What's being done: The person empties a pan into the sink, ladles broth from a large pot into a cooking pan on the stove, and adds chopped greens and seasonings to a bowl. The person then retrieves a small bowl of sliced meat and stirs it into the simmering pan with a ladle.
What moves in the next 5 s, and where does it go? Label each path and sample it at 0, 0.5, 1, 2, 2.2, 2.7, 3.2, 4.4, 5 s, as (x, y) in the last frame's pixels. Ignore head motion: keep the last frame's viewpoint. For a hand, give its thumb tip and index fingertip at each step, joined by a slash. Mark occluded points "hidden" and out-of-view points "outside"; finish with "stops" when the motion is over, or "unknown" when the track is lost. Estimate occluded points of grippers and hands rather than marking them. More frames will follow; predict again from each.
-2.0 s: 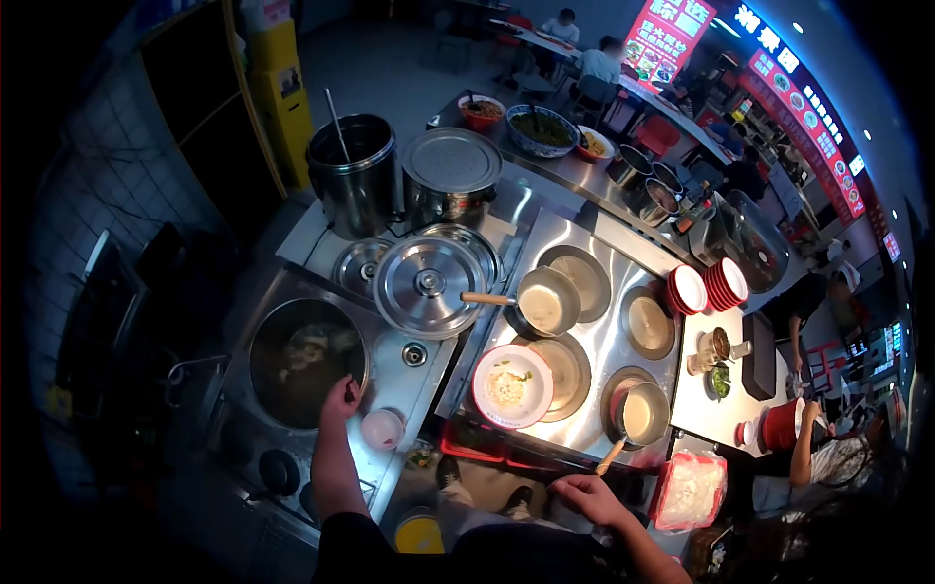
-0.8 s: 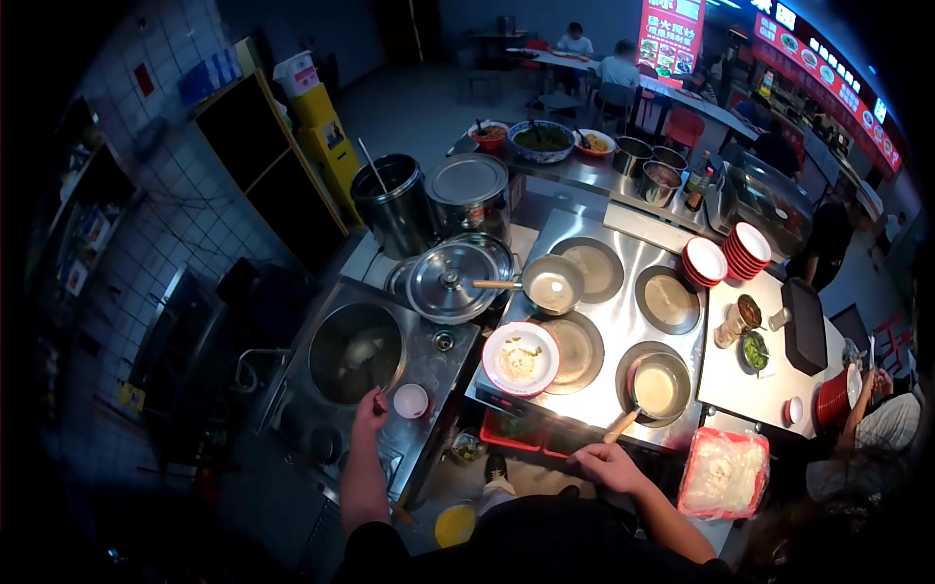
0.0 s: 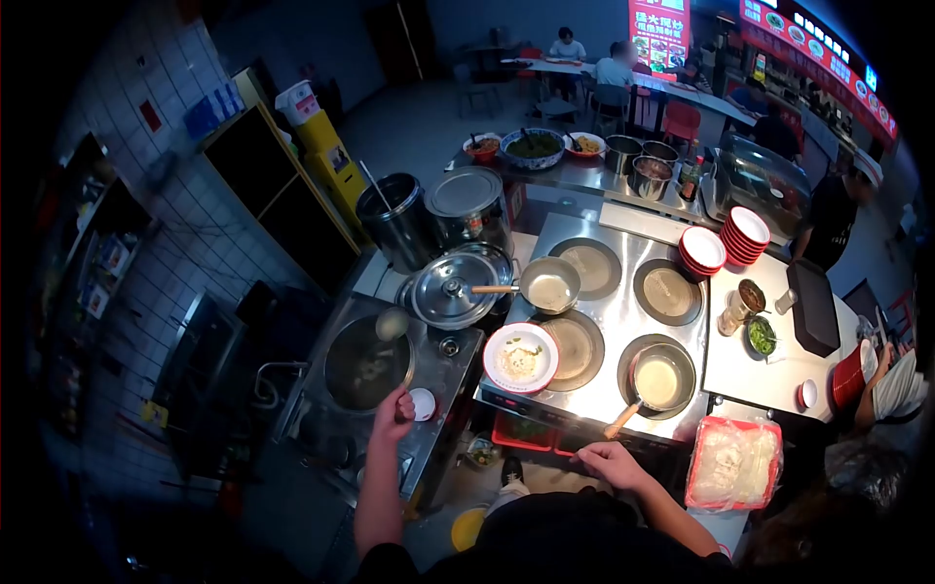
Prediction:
long metal ladle with wooden grip: (406, 362) (455, 354) (553, 364) (637, 404) (634, 399) (638, 403) (654, 425) (667, 413) (668, 415)
left hand: (401, 386)/(401, 394) (459, 396)/(460, 403) (557, 417)/(554, 425) (637, 447)/(629, 450) (633, 447)/(625, 450) (637, 447)/(628, 457) (653, 458)/(650, 468) (621, 425)/(611, 433) (614, 426)/(601, 432)
right hand: (582, 453)/(574, 464) (604, 463)/(595, 474) (642, 479)/(631, 487) (684, 489)/(671, 493) (677, 489)/(669, 484) (647, 466)/(633, 474) (662, 448)/(651, 474) (670, 447)/(667, 456) (675, 460)/(683, 457)

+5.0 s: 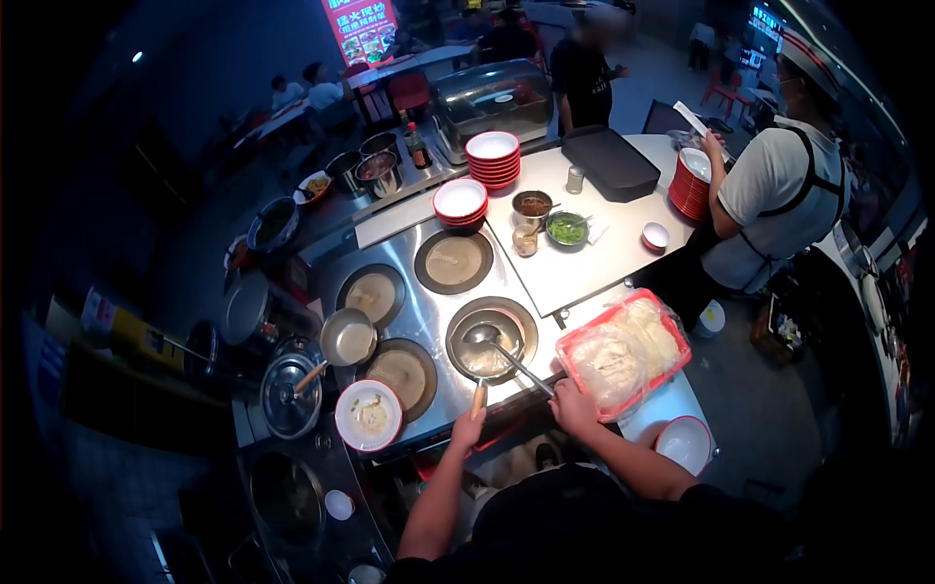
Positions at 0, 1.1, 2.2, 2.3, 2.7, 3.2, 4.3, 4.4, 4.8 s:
right hand: (552, 402)/(558, 394) (546, 410)/(553, 403) (542, 338)/(558, 347) (540, 314)/(554, 326) (536, 217)/(549, 227) (529, 226)/(539, 235) (547, 225)/(551, 239) (550, 224)/(554, 239) (556, 231)/(560, 246)

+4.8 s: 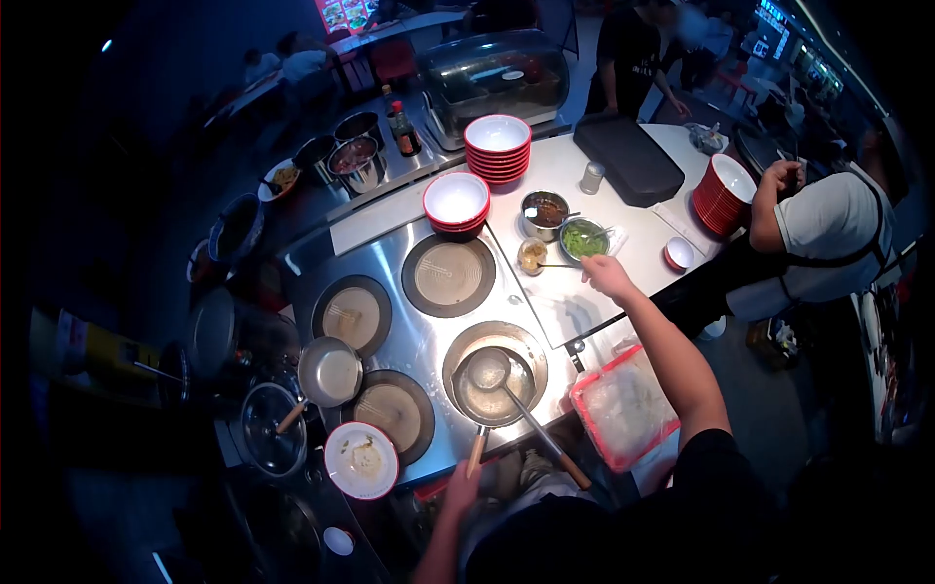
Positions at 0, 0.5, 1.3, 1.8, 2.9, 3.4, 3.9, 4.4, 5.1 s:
small long-handled metal spoon: (557, 266) (508, 391) (502, 413) (500, 413) (551, 253) (526, 252) (537, 246) (539, 254) (544, 251)
right hand: (582, 259)/(586, 278) (533, 385)/(547, 385) (531, 414)/(529, 409) (522, 415)/(526, 410) (565, 255)/(575, 260) (539, 256)/(541, 255) (547, 245)/(552, 248) (549, 246)/(551, 256) (564, 247)/(563, 257)

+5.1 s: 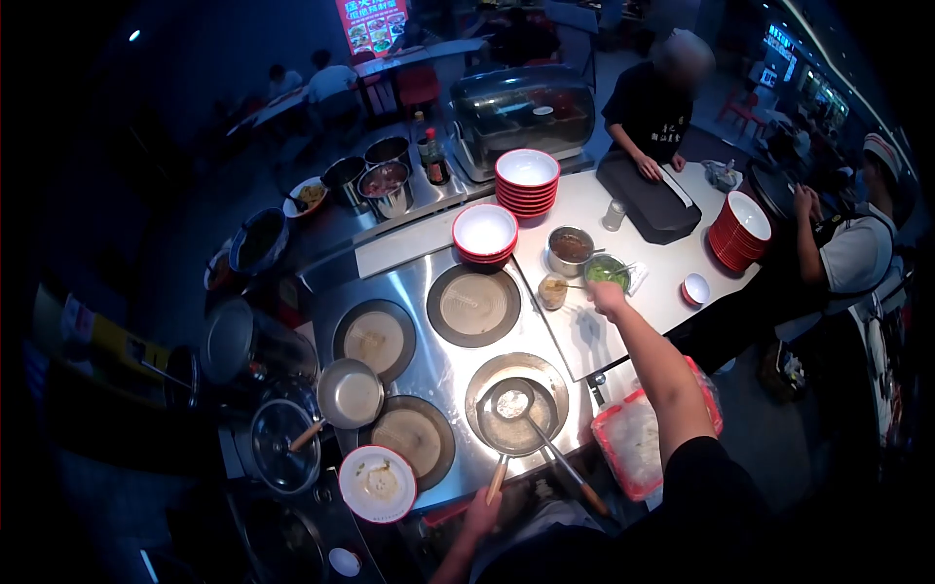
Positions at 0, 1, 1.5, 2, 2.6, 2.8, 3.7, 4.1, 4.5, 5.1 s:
long metal ladle with wooden grip: (551, 447) (551, 447) (551, 447) (551, 447) (551, 447) (551, 447) (551, 447) (551, 447) (551, 447) (532, 460)
small long-handled metal spoon: (573, 286) (578, 322) (535, 432) (533, 434) (526, 436) (524, 435) (536, 428) (534, 426) (545, 419) (543, 428)
left hand: (500, 493)/(494, 492) (498, 491)/(492, 492) (498, 491)/(491, 488) (499, 491)/(492, 490) (500, 491)/(492, 492) (499, 490)/(492, 491) (485, 489)/(470, 487) (541, 512)/(539, 514) (582, 481)/(588, 488) (556, 493)/(552, 503)
right hand: (590, 282)/(589, 292) (609, 320)/(612, 338) (552, 439)/(562, 434) (549, 444)/(556, 440) (543, 444)/(552, 440) (541, 444)/(550, 440) (554, 422)/(565, 431) (559, 421)/(568, 432) (571, 418)/(578, 429) (558, 435)/(565, 433)

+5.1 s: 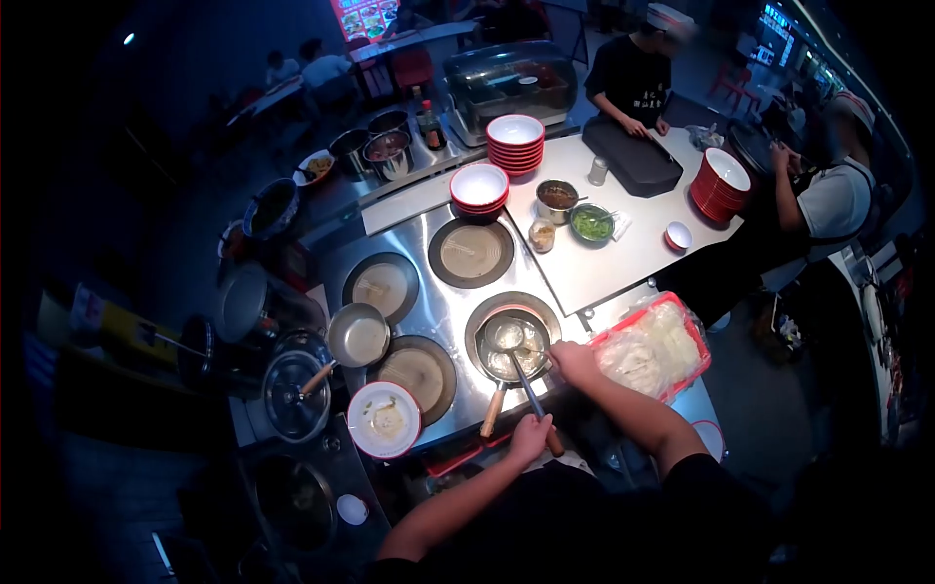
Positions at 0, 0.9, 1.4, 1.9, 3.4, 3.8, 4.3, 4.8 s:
long metal ladle with wooden grip: (527, 387) (505, 387) (500, 383) (498, 385) (500, 382) (503, 387) (501, 395) (530, 389)
small long-handled metal spoon: (535, 350) (536, 352) (546, 342) (556, 338) (556, 229) stops
left hand: (550, 414)/(548, 426) (518, 423)/(511, 434) (510, 425)/(507, 433) (498, 428)/(501, 435) (498, 424)/(502, 430) (507, 426)/(514, 435) (472, 430)/(473, 430) (503, 413)/(505, 423)
right hand: (549, 356)/(555, 357) (547, 353)/(556, 354) (565, 341)/(571, 353) (575, 336)/(577, 352) (597, 268)/(604, 261) (549, 442)/(556, 433) (500, 427)/(493, 444) (534, 425)/(529, 435)

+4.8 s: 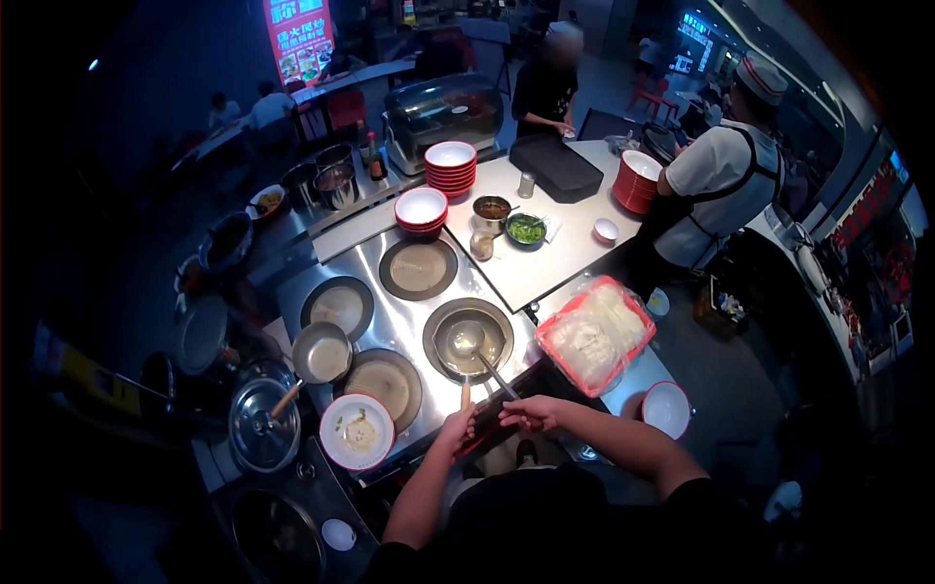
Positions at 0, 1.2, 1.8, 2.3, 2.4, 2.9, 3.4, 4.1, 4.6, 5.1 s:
long metal ladle with wooden grip: (494, 374) (504, 345) (504, 359) stops
left hand: (472, 405)/(475, 415) (468, 401)/(471, 412) (467, 406)/(469, 415) (467, 405)/(467, 414) (466, 404)/(467, 415) (466, 403)/(468, 413) (467, 406)/(462, 409) (487, 511)/(477, 516) outside outside
right hand: (505, 404)/(502, 416) (541, 365)/(552, 365) (544, 383)/(555, 384) (537, 389)/(549, 389) (537, 393)/(549, 392) (546, 393)/(557, 399) (571, 405)/(574, 410) (548, 439)/(549, 452) (549, 450)/(553, 457) (547, 453)/(551, 457)

